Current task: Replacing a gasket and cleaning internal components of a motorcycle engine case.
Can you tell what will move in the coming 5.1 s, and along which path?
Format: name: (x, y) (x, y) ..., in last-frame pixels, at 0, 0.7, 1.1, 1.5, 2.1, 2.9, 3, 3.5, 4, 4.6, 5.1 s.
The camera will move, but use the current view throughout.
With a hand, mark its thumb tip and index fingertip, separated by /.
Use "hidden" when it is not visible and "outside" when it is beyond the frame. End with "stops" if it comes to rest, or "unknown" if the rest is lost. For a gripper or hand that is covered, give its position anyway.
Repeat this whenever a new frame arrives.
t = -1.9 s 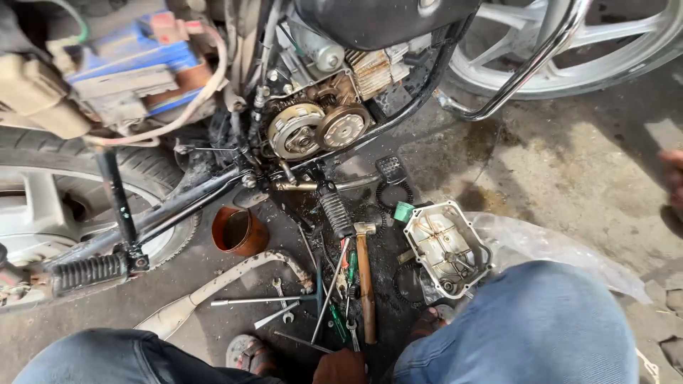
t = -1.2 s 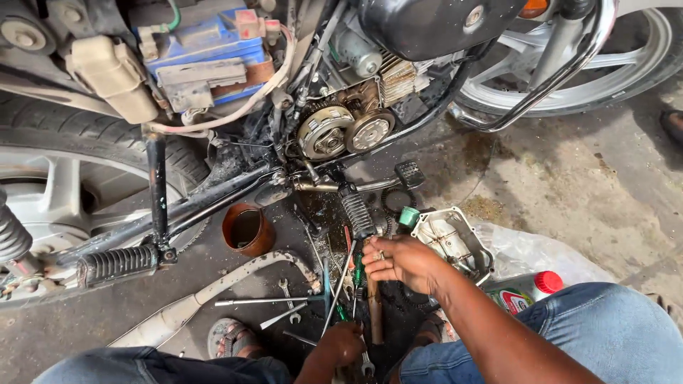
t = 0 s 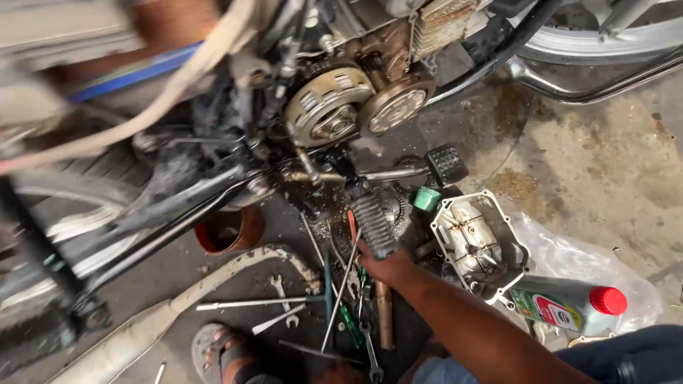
green-handled screwdriver: (358, 277) (358, 277) (364, 286) (371, 297) (382, 315) (499, 151) (459, 206) (596, 183) (541, 138) (329, 291) (346, 233)
dirty beige rag: hidden (390, 326) (359, 292) (323, 250) (334, 237) (412, 275) (443, 318) outside outside (292, 282) (346, 263)
left hand: (368, 359)/(350, 351) (357, 332)/(349, 331) (328, 284)/(336, 287) (299, 256)/(303, 261) (308, 210)/(314, 222) (372, 259)/(345, 265) (372, 270)/(354, 241) outside/(379, 362) (441, 301)/(440, 259) (286, 254)/(326, 245) (301, 247)/(318, 235)
right hand: (363, 264)/(364, 261) (366, 229)/(362, 232) (355, 254)/(351, 247) (367, 271)/(364, 261) (425, 310)/(407, 301) (475, 211)/(472, 197) (468, 251)/(462, 235) (574, 251)/(559, 228) (525, 234)/(518, 182) (383, 372)/(404, 249) (460, 267)/(444, 260)

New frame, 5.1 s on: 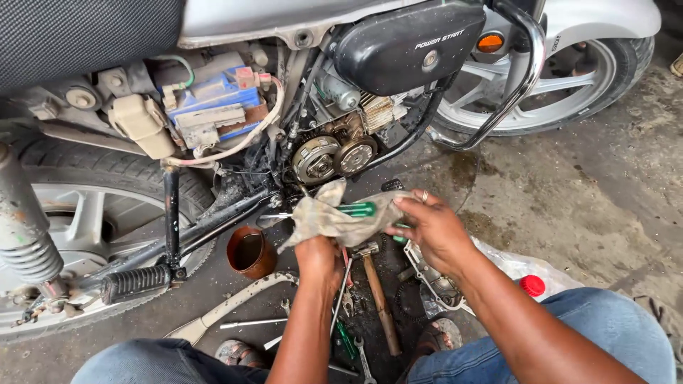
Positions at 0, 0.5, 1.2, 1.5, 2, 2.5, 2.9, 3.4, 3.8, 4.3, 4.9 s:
green-handled screwdriver: (339, 211) (343, 220) (317, 224) (334, 223) (327, 219) (319, 217) (330, 237) (319, 244) (337, 237) (339, 222) (306, 213)
dirty beige rag: (339, 220) (331, 229) (310, 227) (338, 221) (312, 228) (330, 239) (304, 232) (293, 246) (310, 240) (314, 236) (356, 247)
left hand: (315, 219)/(324, 214) (323, 226)/(331, 214) (303, 206)/(313, 203) (312, 214)/(322, 211) (324, 222)/(328, 213) (338, 237)/(342, 226) (302, 217)/(313, 214) (254, 221)/(265, 214) (275, 217)/(286, 211) (250, 225)/(262, 222) (272, 201)/(289, 202)
right hand: (393, 206)/(387, 207) (355, 238)/(348, 214) (355, 247)/(343, 229) (408, 188)/(394, 192) (340, 249)/(348, 219) (357, 254)/(363, 240) (340, 264)/(336, 229) (346, 268)/(334, 245) (359, 254)/(353, 232) (366, 234)/(357, 216) (355, 227)/(346, 207)

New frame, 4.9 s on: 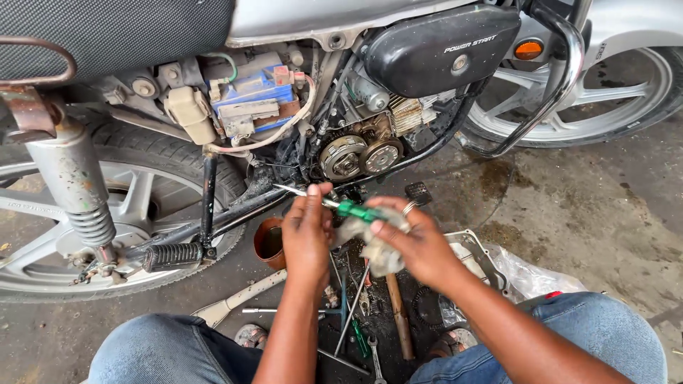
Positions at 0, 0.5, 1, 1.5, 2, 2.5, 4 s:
green-handled screwdriver: (334, 205) (339, 215) (342, 218) (331, 213) (364, 188) (372, 216) (385, 266)
dirty beige rag: (379, 241) (387, 214) (377, 250) (375, 259) (414, 221) (419, 218) (430, 299)
left hand: (303, 191)/(319, 194) (342, 206)/(355, 225) (331, 198)/(344, 214) (319, 198)/(335, 210) (319, 197)/(294, 205) (337, 234)/(311, 232) (378, 280)/(341, 262)
right hand: (380, 222)/(373, 203) (362, 261)/(362, 208) (372, 220)/(374, 232) (370, 229)/(366, 225) (410, 215)/(407, 191) (412, 226)/(408, 201) (418, 282)/(404, 268)

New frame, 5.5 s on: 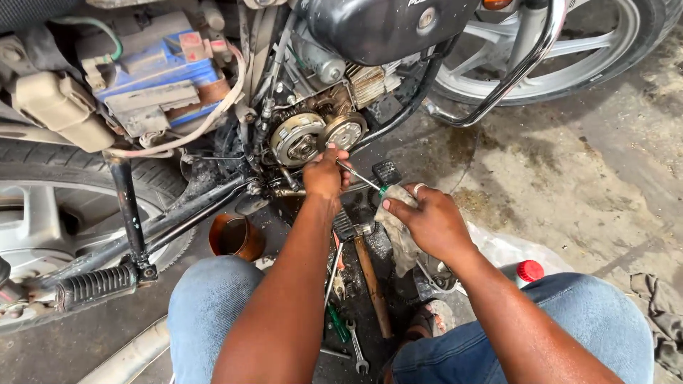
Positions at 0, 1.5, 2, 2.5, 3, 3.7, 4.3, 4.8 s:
green-handled screwdriver: (372, 185) (377, 184) (378, 181) (378, 182) (372, 186) (361, 178) (363, 184) (362, 173)
dirty beige rag: (398, 228) (405, 218) (404, 214) (404, 213) (385, 240) (373, 210) stops
left hand: (332, 147)/(346, 155) (347, 151)/(352, 148) (340, 151)/(344, 144) (338, 151)/(339, 142) (335, 155)/(341, 148) (330, 151)/(343, 151) (354, 157)/(361, 170) (365, 162)/(369, 181)
right hand: (387, 205)/(400, 197) (390, 204)/(404, 190) (391, 203)/(408, 190) (389, 203)/(405, 189) (386, 202)/(393, 206) (365, 195)/(383, 189) (371, 208)/(364, 208) (382, 202)/(380, 220)

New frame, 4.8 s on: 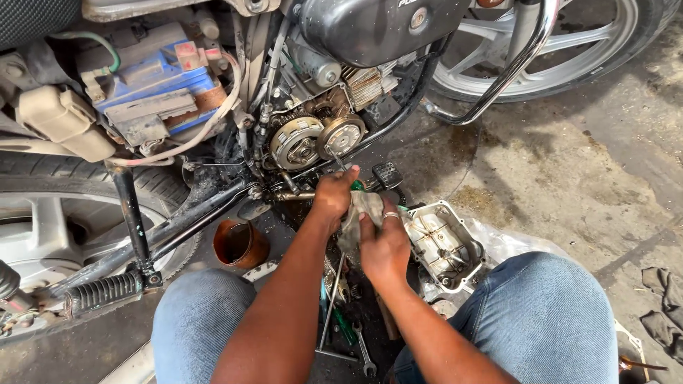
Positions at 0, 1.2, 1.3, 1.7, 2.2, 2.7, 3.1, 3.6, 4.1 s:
dirty beige rag: (363, 218) (366, 238) (374, 229) (354, 216) (359, 229) (356, 207) (365, 198) (350, 231) (373, 192)
left hand: (354, 168)/(359, 186) (366, 185)/(357, 196) (361, 200)/(360, 201) (364, 186)/(359, 193) (363, 186)/(361, 193) (365, 177)/(361, 189) (361, 179)/(364, 187) (361, 175)/(362, 188) (356, 173)/(358, 188)
right hand: (372, 209)/(371, 226) (378, 207)/(371, 198) (376, 204)/(364, 208) (365, 209)/(373, 219) (364, 203)/(361, 203) (363, 203)/(372, 213) (358, 203)/(367, 209) (368, 193)/(361, 203) (361, 198)/(370, 206)

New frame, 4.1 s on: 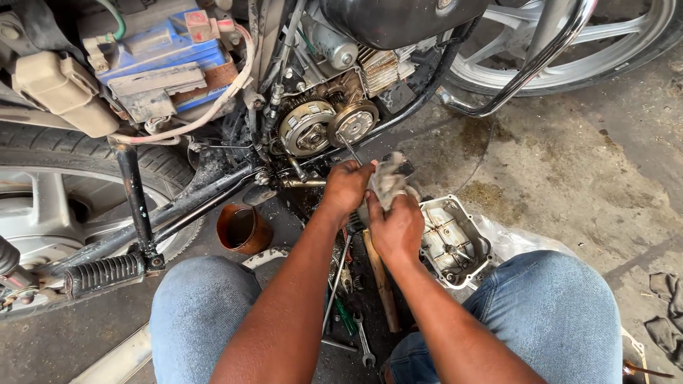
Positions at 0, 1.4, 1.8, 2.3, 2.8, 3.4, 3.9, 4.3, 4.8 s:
green-handled screwdriver: (360, 165) (401, 162) (393, 163) (393, 160) (392, 162) (386, 161) (385, 155) stops
dirty beige rag: (390, 183) (444, 177) (429, 174) (427, 181) (423, 176) (411, 180) (392, 200) (405, 190) (409, 189)
left hand: (373, 163)/(374, 179) (360, 131)/(365, 129) (356, 127)/(365, 124) (357, 123)/(365, 122) (359, 124)/(366, 124) (359, 122)/(371, 124) (379, 140)/(389, 154) (391, 142)/(391, 160) (396, 155)/(395, 161)
right hand: (377, 189)/(385, 198) (425, 192)/(442, 194) (409, 191)/(435, 202) (409, 191)/(427, 202) (407, 193)/(422, 198) (394, 193)/(412, 205) (399, 176)/(391, 183) (407, 194)/(405, 197) (417, 181)/(410, 203)

